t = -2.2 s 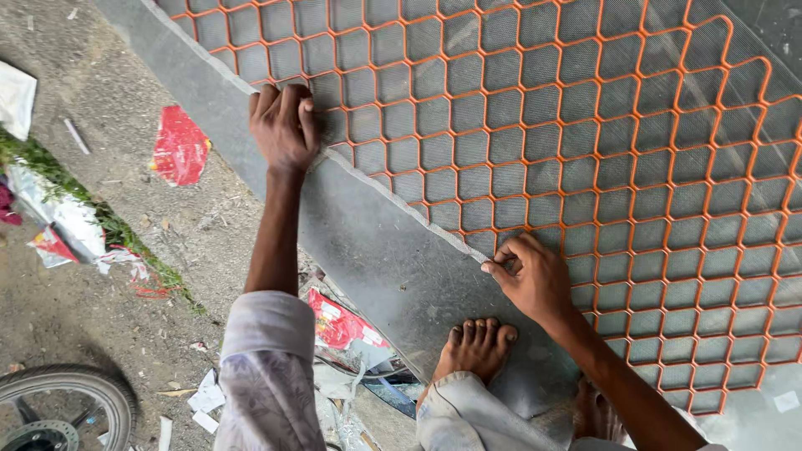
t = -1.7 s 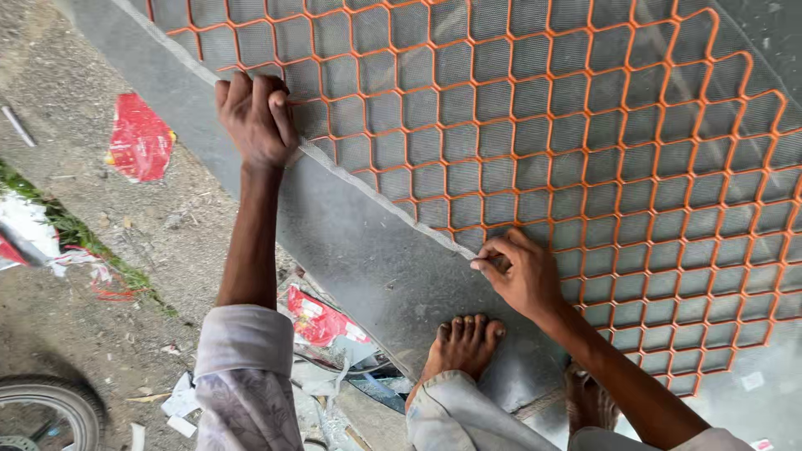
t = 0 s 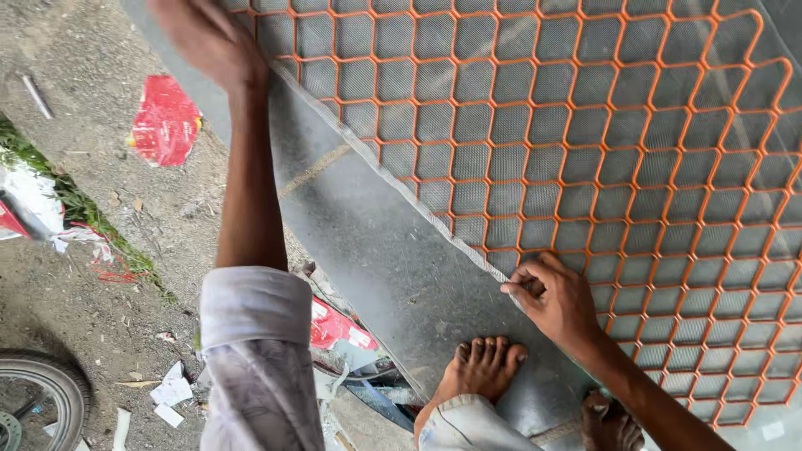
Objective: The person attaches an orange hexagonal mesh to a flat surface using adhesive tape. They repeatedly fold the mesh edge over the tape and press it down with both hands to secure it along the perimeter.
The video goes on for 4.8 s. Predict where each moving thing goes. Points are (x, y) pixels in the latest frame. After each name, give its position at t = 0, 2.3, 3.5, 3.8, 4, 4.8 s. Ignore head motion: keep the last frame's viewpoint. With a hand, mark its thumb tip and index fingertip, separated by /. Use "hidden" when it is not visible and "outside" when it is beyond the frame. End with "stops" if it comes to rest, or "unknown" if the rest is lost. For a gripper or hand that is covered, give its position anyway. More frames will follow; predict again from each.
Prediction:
fine grey mesh screen sheet: (526, 138) (516, 139) (501, 88) (510, 58) (499, 10) (499, 10)
left hand: outside outside outside outside outside (736, 19)/outside
right hand: (502, 288)/(519, 282) (503, 286)/(521, 283) (507, 287)/(522, 282) (621, 231)/(632, 226) outside (729, 260)/(794, 209)

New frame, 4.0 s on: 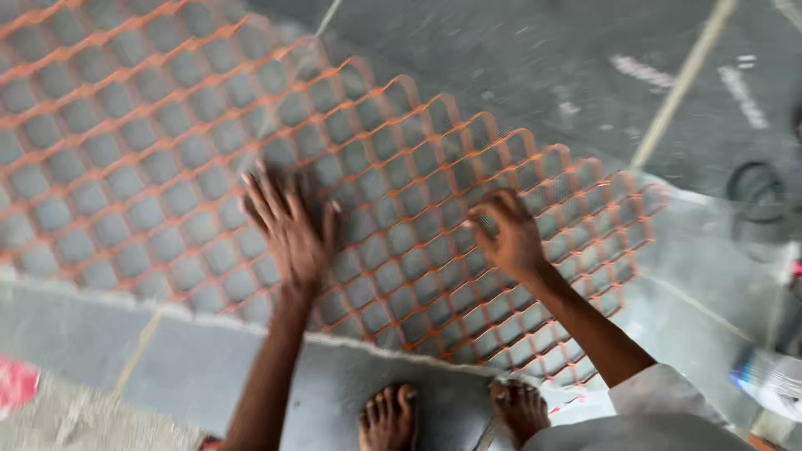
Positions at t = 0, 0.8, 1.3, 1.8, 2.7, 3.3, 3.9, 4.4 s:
left hand: (333, 205)/(291, 178) (395, 196)/(357, 176) (375, 194)/(339, 172) (374, 192)/(340, 167) (398, 214)/(363, 193) (438, 302)/(406, 280) (422, 340)/(400, 316) (385, 330)/(357, 339)
right hand: (475, 228)/(480, 219) (554, 306)/(569, 253) (570, 288)/(576, 248) (555, 367)/(563, 333) (657, 179)/(662, 149) (554, 139)/(535, 125) (486, 224)/(430, 235) (410, 205)/(372, 206)

